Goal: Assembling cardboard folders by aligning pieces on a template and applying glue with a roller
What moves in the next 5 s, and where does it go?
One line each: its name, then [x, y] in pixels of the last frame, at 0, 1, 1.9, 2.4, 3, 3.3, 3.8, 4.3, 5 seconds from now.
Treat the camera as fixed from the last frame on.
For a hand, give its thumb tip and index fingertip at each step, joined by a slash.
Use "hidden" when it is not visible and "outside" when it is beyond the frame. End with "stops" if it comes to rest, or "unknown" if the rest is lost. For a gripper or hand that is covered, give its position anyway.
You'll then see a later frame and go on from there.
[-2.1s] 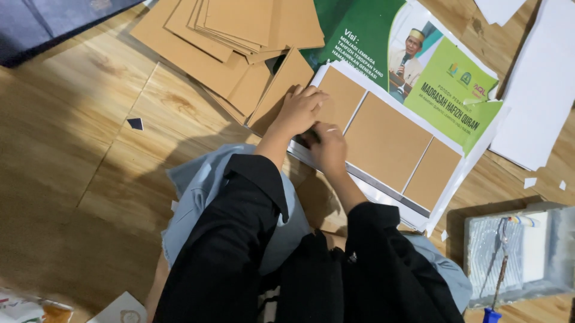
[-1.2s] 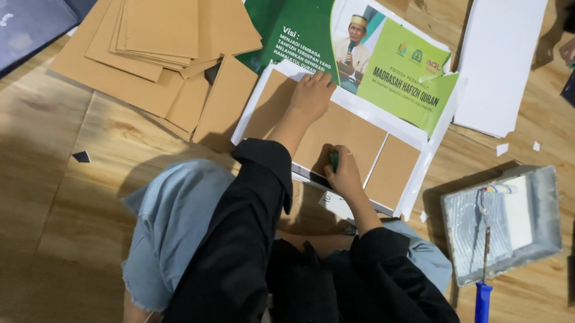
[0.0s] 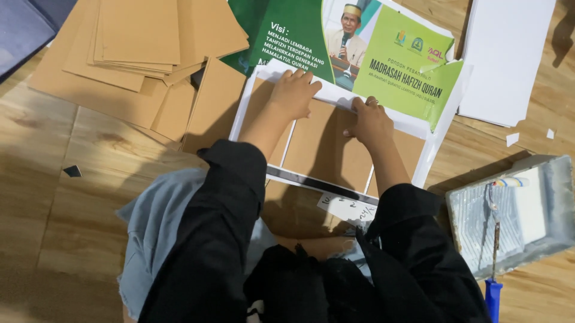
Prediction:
black-covered three-panel cardboard folder: [331, 142] [329, 143] [328, 143] [325, 142] [325, 144] [324, 142] [327, 143] [328, 140] [319, 140]
small green lighter: hidden [398, 143] [413, 135] [385, 120] [409, 136] [379, 119] [366, 115] [309, 96] [341, 111]
left hand: [307, 113]/[318, 86] [357, 141]/[359, 117] [352, 134]/[355, 118] [351, 133]/[355, 120] [348, 132]/[353, 120] [348, 132]/[352, 120] [308, 130]/[306, 93] [303, 119]/[297, 100] [296, 112]/[296, 91]
right hand: [348, 135]/[355, 111] [391, 146]/[395, 133] [408, 136]/[409, 126] [374, 126]/[380, 113] [399, 139]/[406, 129] [369, 124]/[376, 112] [359, 120]/[363, 110] [302, 102]/[306, 89] [333, 116]/[337, 105]

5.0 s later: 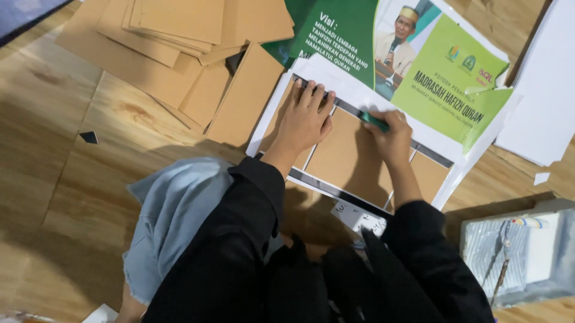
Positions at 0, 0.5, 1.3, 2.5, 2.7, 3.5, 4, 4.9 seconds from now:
black-covered three-panel cardboard folder: [348, 149] [351, 152] [354, 151] [359, 159] [356, 156] [313, 130] [307, 121] [304, 117]
small green lighter: [375, 122] [344, 89] [303, 76] [443, 164] [446, 192] [415, 188] [416, 169] [419, 134]
left hand: [329, 115]/[334, 94] [325, 116]/[325, 103] [325, 108]/[321, 113] [326, 111]/[334, 93] [335, 115]/[331, 90] [296, 59]/[278, 43] [385, 159]/[421, 165] [385, 162]/[392, 166]
right hand: [365, 125]/[372, 114] [333, 95]/[338, 81] [301, 84]/[299, 73] [438, 166]/[449, 165] [449, 183]/[461, 187] [394, 178]/[410, 190] [384, 182]/[391, 176] [411, 137]/[421, 133]

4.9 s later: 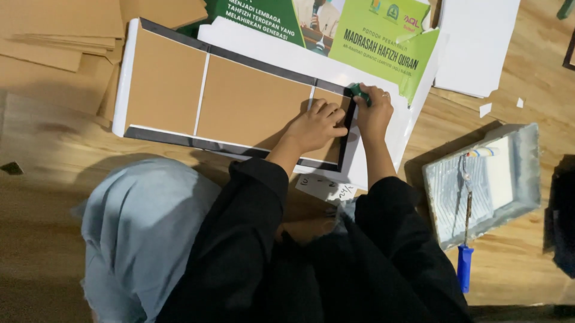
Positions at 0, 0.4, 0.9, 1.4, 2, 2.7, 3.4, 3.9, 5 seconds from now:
black-covered three-panel cardboard folder: [244, 100] [244, 102] [241, 99] [244, 105] [254, 110] [299, 21] [245, 106] [241, 102] [238, 106]
small green lighter: [360, 92] [351, 143] [348, 156] [345, 120] [382, 155] [375, 159] [375, 159] [375, 159] [355, 130]
left hand: [334, 127]/[341, 129] [339, 128]/[338, 129] [327, 122]/[338, 88] [327, 113]/[337, 82] [245, 93]/[228, 40] [280, 110]/[263, 93] [311, 137]/[320, 129] [322, 141]/[335, 139] [324, 130]/[328, 131]
right hand: [355, 98]/[362, 91] [344, 147]/[353, 141] [341, 159]/[346, 151] [340, 126]/[345, 116] [376, 163]/[397, 144] [396, 158]/[349, 145] [330, 149]/[344, 146] [332, 153]/[330, 150] [355, 140]/[361, 126]

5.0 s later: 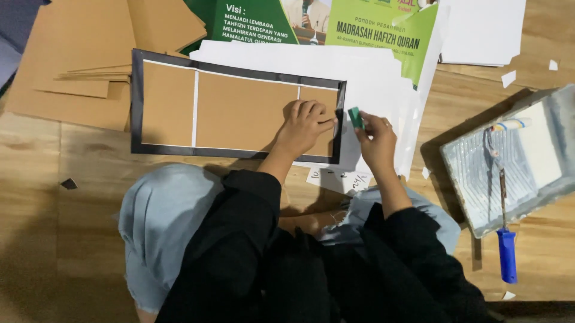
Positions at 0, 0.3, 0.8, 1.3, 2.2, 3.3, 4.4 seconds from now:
black-covered three-panel cardboard folder: [241, 110] [239, 112] [245, 111] [243, 114] [244, 120] [249, 116] [306, 128]
small green lighter: [357, 119] [337, 76] [324, 160] [338, 77] [332, 156] [379, 137] [387, 143]
left hand: [325, 123]/[329, 123] [322, 123]/[328, 125] [312, 114]/[317, 111] [312, 116]/[315, 111] [292, 155]/[283, 123] [183, 117]/[154, 94] [207, 156]/[192, 141]
right hand: [358, 129]/[362, 114] [343, 86]/[342, 74] [331, 169]/[327, 161] [341, 88]/[343, 76] [334, 165]/[332, 154] [377, 148]/[396, 130] [388, 133]/[355, 137]

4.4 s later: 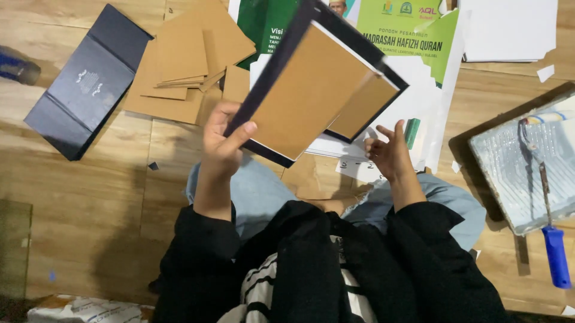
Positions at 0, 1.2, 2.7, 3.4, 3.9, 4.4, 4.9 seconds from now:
black-covered three-panel cardboard folder: [314, 90] [319, 94] [147, 210] stops
small green lighter: [411, 134] [411, 134] [411, 134] [411, 134] [333, 168] stops
stack of white sheets with notched corners: [404, 103] [404, 103] [404, 103] [404, 103] [340, 109] stops
left hand: [253, 122]/[244, 113] [259, 117]/[250, 117] [133, 273]/[125, 289] [224, 122]/[203, 107] [263, 128]/[246, 118] [263, 127]/[250, 109] [265, 130]/[249, 114]
right hand: [404, 120]/[378, 129] [365, 144]/[359, 143] [363, 148]/[360, 147] [409, 136]/[428, 128] [337, 180]/[338, 166] [411, 145]/[432, 141] [409, 149]/[428, 147]

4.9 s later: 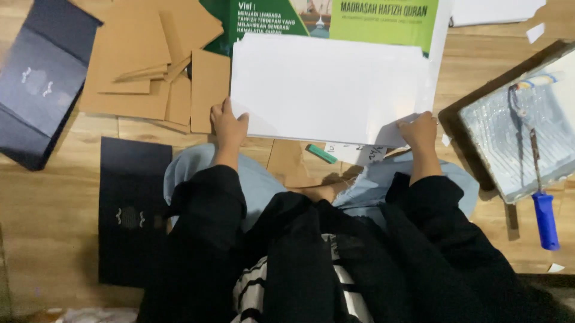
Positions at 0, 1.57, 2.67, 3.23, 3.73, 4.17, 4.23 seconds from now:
glue roller with blue handle: [536, 161] outside [514, 148] [528, 152] [468, 136] [374, 115] [408, 118]
left hand: [246, 116]/[227, 100] [267, 133]/[227, 91] [263, 139]/[229, 94] [264, 135]/[224, 92] [248, 119]/[230, 95] stops
right hand: [401, 123]/[420, 119] outside [480, 177]/[487, 165] [529, 166]/[540, 155] outside/[574, 135] [446, 92]/[451, 110] [480, 95]/[484, 114]

